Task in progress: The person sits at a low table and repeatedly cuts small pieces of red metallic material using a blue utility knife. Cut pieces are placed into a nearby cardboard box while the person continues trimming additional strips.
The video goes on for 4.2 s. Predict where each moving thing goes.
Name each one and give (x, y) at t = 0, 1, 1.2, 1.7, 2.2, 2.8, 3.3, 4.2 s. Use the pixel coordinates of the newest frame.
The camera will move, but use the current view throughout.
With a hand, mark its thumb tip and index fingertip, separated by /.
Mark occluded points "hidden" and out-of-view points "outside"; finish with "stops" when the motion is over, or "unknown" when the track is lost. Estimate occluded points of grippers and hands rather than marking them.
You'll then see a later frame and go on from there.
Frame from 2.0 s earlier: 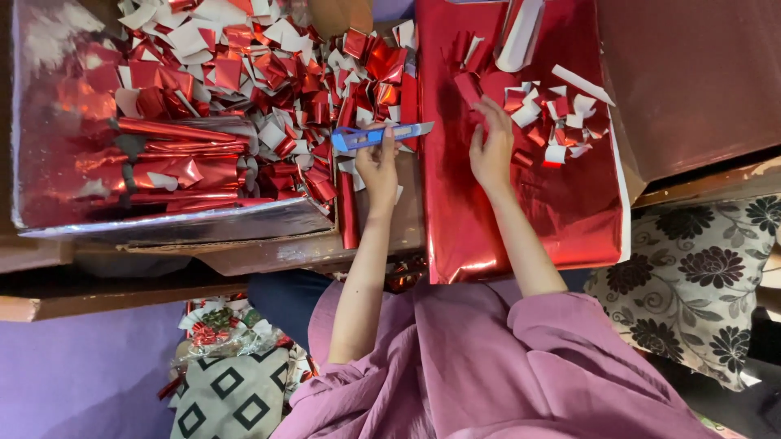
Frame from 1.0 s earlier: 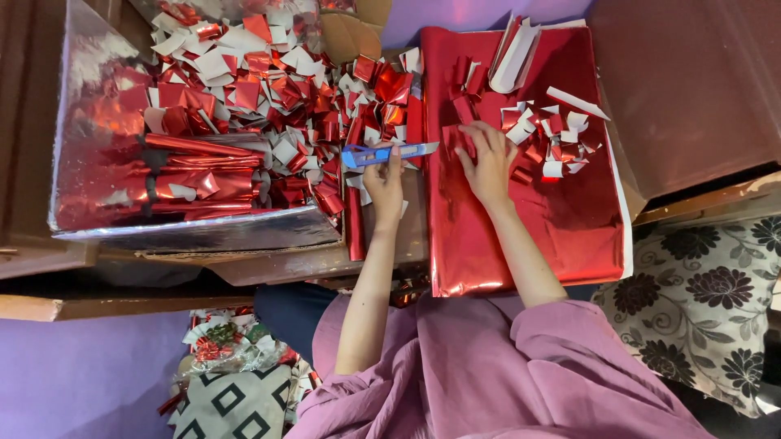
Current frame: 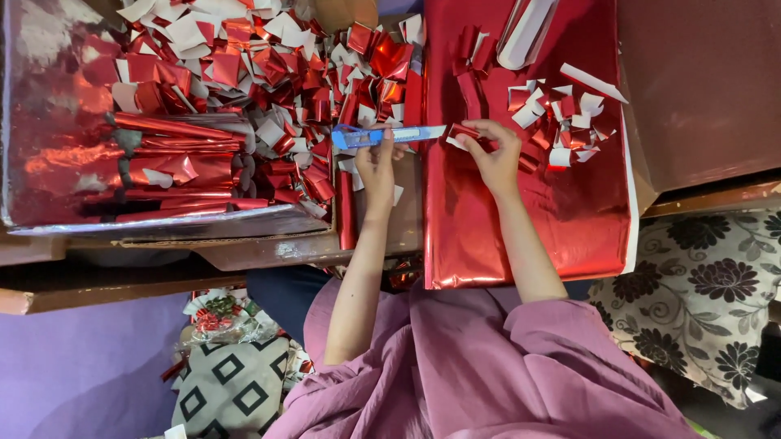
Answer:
blue utility knife: (386, 137) (414, 148) (414, 148) (413, 148) (411, 150) (404, 150) stops
small red foil piece: (460, 137) (441, 153) (441, 153) (438, 154) (440, 160) (436, 161) (436, 157) (439, 154)
left hand: (388, 130)/(391, 127) (435, 155)/(424, 135) (435, 154)/(424, 134) (429, 148)/(423, 137) (445, 160)/(430, 150) (428, 155)/(418, 150) stops
right hand: (453, 137)/(462, 124) (442, 154)/(443, 143) (443, 154)/(443, 142) (445, 153)/(445, 150) (443, 159)/(442, 154) (441, 157)/(441, 151) (441, 160)/(441, 145) (465, 135)/(467, 124)

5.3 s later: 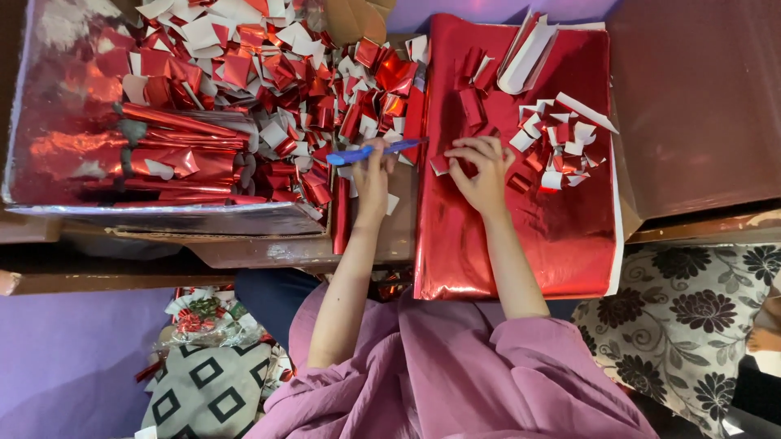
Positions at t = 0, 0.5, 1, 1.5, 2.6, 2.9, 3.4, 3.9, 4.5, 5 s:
blue utility knife: (372, 151) (378, 160) (377, 160) (385, 143) stops
left hand: (377, 143)/(385, 147) (371, 150)/(380, 163) (373, 149)/(381, 163) (401, 146)/(390, 139) (394, 142)/(392, 137) (400, 143)/(396, 137) (397, 143)/(393, 139) (388, 141)/(387, 138) (397, 142)/(394, 139) (399, 143)/(394, 138)

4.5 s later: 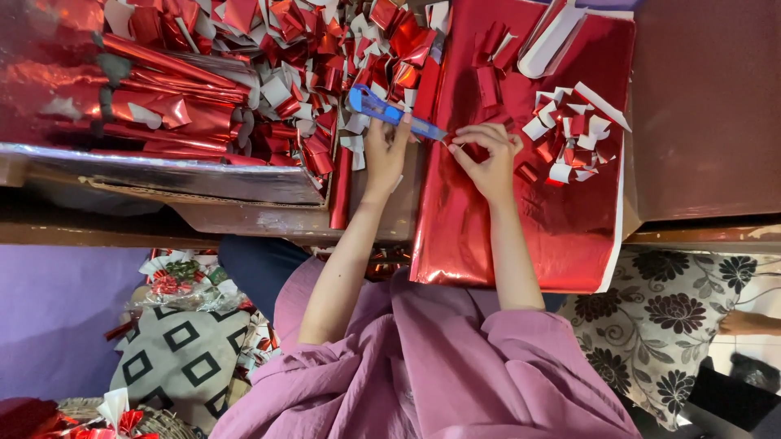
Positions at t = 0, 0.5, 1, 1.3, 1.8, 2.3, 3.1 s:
small red foil piece: (447, 143) (446, 141) (444, 138) (443, 137) (446, 134) (451, 143) (544, 129)
left hand: (409, 115)/(405, 111) (411, 116)/(406, 110) (404, 113)/(400, 108) (412, 115)/(405, 111) (398, 110)/(391, 101) stops
right hand: (452, 148)/(453, 143) (450, 146)/(451, 141) (449, 147)/(449, 141) (449, 147)/(449, 140) (451, 149)/(450, 141) (447, 155)/(452, 128) (538, 129)/(540, 116)

